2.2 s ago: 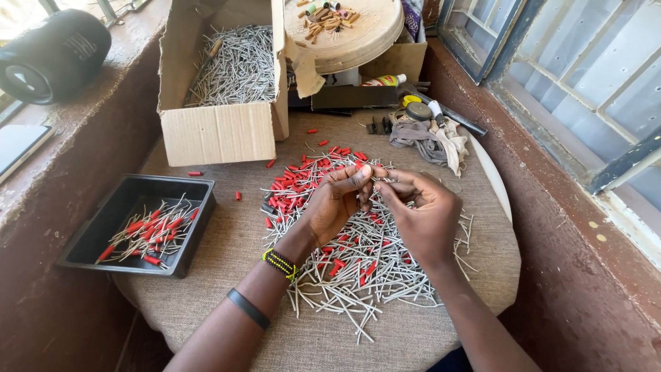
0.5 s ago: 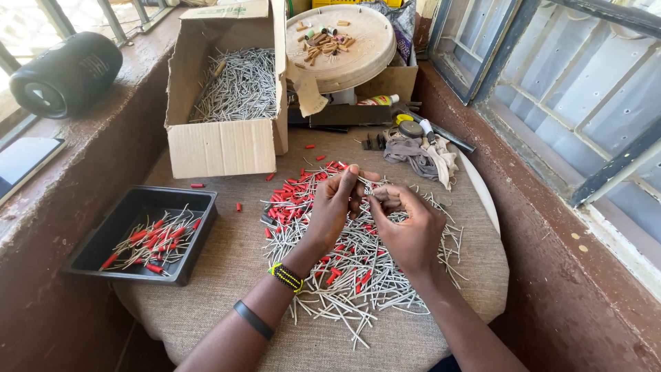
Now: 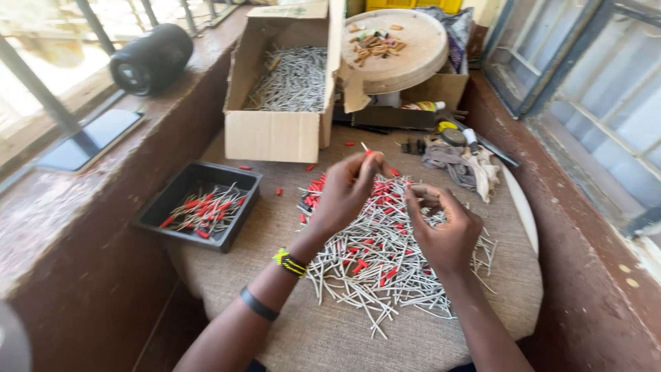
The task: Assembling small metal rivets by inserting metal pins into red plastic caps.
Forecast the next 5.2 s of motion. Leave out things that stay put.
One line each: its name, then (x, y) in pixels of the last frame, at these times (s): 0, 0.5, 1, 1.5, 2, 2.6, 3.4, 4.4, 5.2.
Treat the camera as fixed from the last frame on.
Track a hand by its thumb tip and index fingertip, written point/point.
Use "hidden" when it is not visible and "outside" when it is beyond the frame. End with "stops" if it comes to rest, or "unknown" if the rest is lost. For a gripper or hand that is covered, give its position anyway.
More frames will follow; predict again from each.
grey metal pin: hidden hidden hidden hidden hidden (401, 192) (406, 193) (406, 190) (430, 183)
left hand: (378, 158)/(389, 176) (232, 165)/(208, 173) (332, 189)/(343, 184) (320, 194)/(334, 192) (353, 182)/(350, 169) (385, 181)/(390, 170) (392, 189)/(396, 173) (401, 200)/(402, 186) (386, 188)/(387, 177)
right hand: (406, 193)/(412, 190) (406, 201)/(404, 201) (416, 194)/(410, 186) (414, 202)/(406, 194) (392, 249)/(388, 218) (410, 203)/(403, 198) (416, 203)/(412, 192) (407, 194)/(403, 190) (437, 189)/(437, 185)

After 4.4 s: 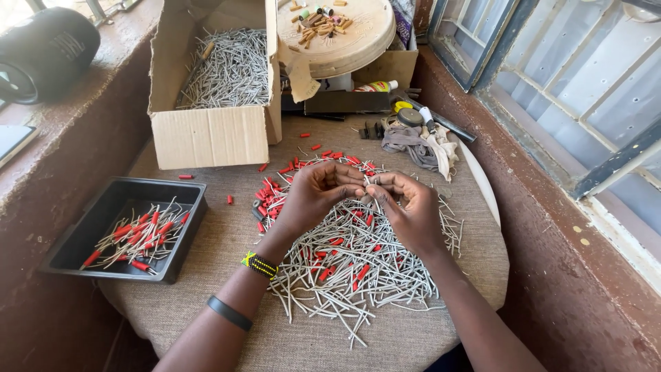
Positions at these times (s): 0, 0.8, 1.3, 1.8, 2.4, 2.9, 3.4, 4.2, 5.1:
red plastic cap: hidden (347, 180) (356, 180) (356, 177) (358, 175) (360, 174) (365, 175) (364, 180) (345, 166)
grey metal pin: (368, 182) (392, 171) (373, 180) (374, 178) (372, 186) (369, 179) (378, 178) (374, 187) hidden
left hand: (364, 193)/(364, 177) (347, 181)/(347, 168) (355, 181)/(355, 171) (355, 177)/(355, 166) (367, 198)/(364, 176) (360, 172)/(359, 163) (365, 175)/(361, 166) (364, 183)/(360, 173) (343, 166)/(344, 165)
right hand: (369, 187)/(365, 182) (400, 177)/(399, 172) (391, 179)/(392, 175) (391, 182)/(393, 179) (379, 183)/(380, 184) (378, 182)/(379, 186) (375, 184)/(385, 179) (362, 203)/(374, 177) (378, 260)/(373, 257)

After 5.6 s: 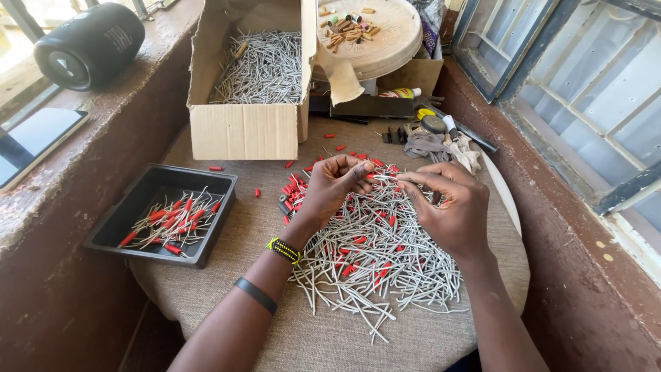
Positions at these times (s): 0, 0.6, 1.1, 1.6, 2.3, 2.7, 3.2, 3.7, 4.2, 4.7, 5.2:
red plastic cap: (370, 177) (377, 178) (389, 182) (397, 184) (387, 184) (384, 182) hidden hidden hidden hidden hidden
grey metal pin: (387, 178) (395, 180) (382, 179) (382, 180) (379, 179) (375, 177) (307, 174) hidden hidden hidden hidden
left hand: (370, 166)/(370, 169) (380, 167)/(376, 170) (384, 181)/(387, 176) (387, 182)/(390, 176) (382, 180)/(385, 176) (380, 182)/(383, 174) (324, 178)/(319, 169) (226, 139)/(229, 137) (305, 197)/(304, 192) (307, 212)/(306, 206) (316, 204)/(309, 205)
right hand: (400, 182)/(400, 176) (408, 183)/(406, 181) (413, 176)/(412, 177) (404, 185)/(405, 184) (399, 185)/(393, 184) (401, 184)/(395, 187) (397, 190)/(396, 177) (392, 194)/(383, 196) (396, 193)/(388, 196) (360, 247)/(350, 229) (371, 233)/(364, 227)

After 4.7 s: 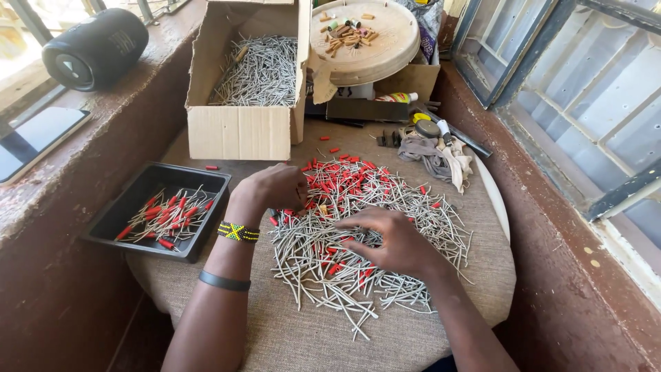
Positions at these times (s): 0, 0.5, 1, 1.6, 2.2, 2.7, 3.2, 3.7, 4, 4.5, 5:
red plastic cap: hidden hidden (323, 178) (365, 183) (378, 191) (376, 188) (349, 175) hidden hidden hidden hidden
grey metal pin: hidden (359, 227) (383, 201) (375, 191) (382, 193) (384, 191) (337, 170) hidden hidden hidden hidden
grey metal pin: hidden hidden hidden hidden hidden hidden hidden (373, 206) (364, 202) (371, 196) (373, 190)
left hand: (299, 210)/(299, 205) (307, 203)/(301, 204) (322, 175)/(322, 176) (361, 181)/(366, 179) (377, 192)/(378, 190) (373, 191)/(377, 183) (348, 181)/(354, 171) (196, 199)/(186, 188) (315, 196)/(321, 201) (317, 210)/(322, 202) (354, 190)/(355, 191)
right hand: (345, 244)/(336, 227) (359, 232)/(353, 225) (376, 201)/(372, 193) (381, 198)/(381, 188) (377, 196)/(384, 181) (386, 196)/(386, 187) (362, 233)/(364, 218) (371, 209)/(371, 198) (375, 202)/(363, 194) (380, 200)/(372, 193) (391, 199)/(379, 183)

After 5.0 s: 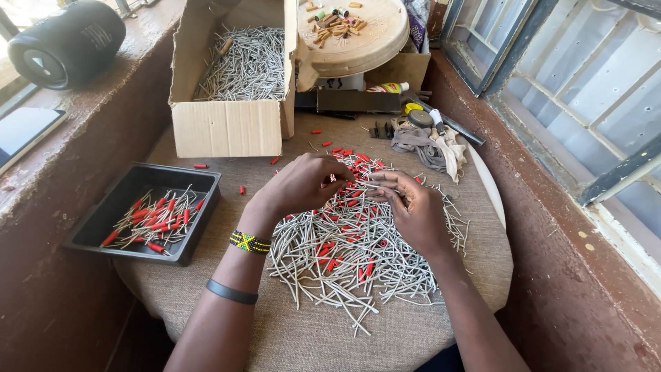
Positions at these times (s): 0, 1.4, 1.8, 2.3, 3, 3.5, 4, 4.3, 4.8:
red plastic cap: (348, 181) (319, 180) hidden hidden hidden hidden hidden hidden hidden
red plastic cap: hidden hidden hidden hidden (352, 171) (369, 173) (371, 171) (373, 170) (378, 177)
grey metal pin: hidden hidden hidden hidden (367, 187) (379, 182) (381, 180) (380, 180) (385, 182)
left hand: (346, 184)/(347, 185) (316, 177)/(322, 175) (239, 195)/(249, 192) (341, 178)/(347, 170) (353, 164)/(356, 154) (364, 172)/(366, 164) (364, 168)/(366, 164) (366, 169)/(366, 163) (372, 175)/(374, 168)
right hand: (384, 192)/(372, 176) (376, 193)/(376, 181) (352, 237)/(346, 222) (343, 246)/(337, 238) (375, 194)/(368, 185) (382, 187)/(384, 178) (384, 181)/(388, 178) stops

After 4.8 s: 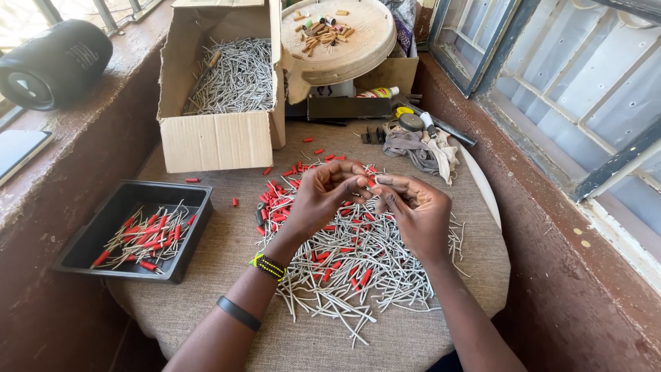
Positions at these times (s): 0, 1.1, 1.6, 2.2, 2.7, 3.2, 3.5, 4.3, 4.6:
red plastic cap: (371, 183) (166, 199) hidden hidden hidden hidden hidden hidden hidden
grey metal pin: hidden hidden (393, 193) (389, 185) (375, 181) (376, 185) (376, 185) (368, 180) (368, 182)
left hand: (365, 181)/(366, 174) (164, 201)/(165, 192) (333, 184)/(354, 178) (357, 167)/(356, 161) (355, 167)/(356, 167) (360, 173)/(362, 172) (359, 174)/(363, 171) (355, 172)/(357, 166) (355, 171)/(358, 164)

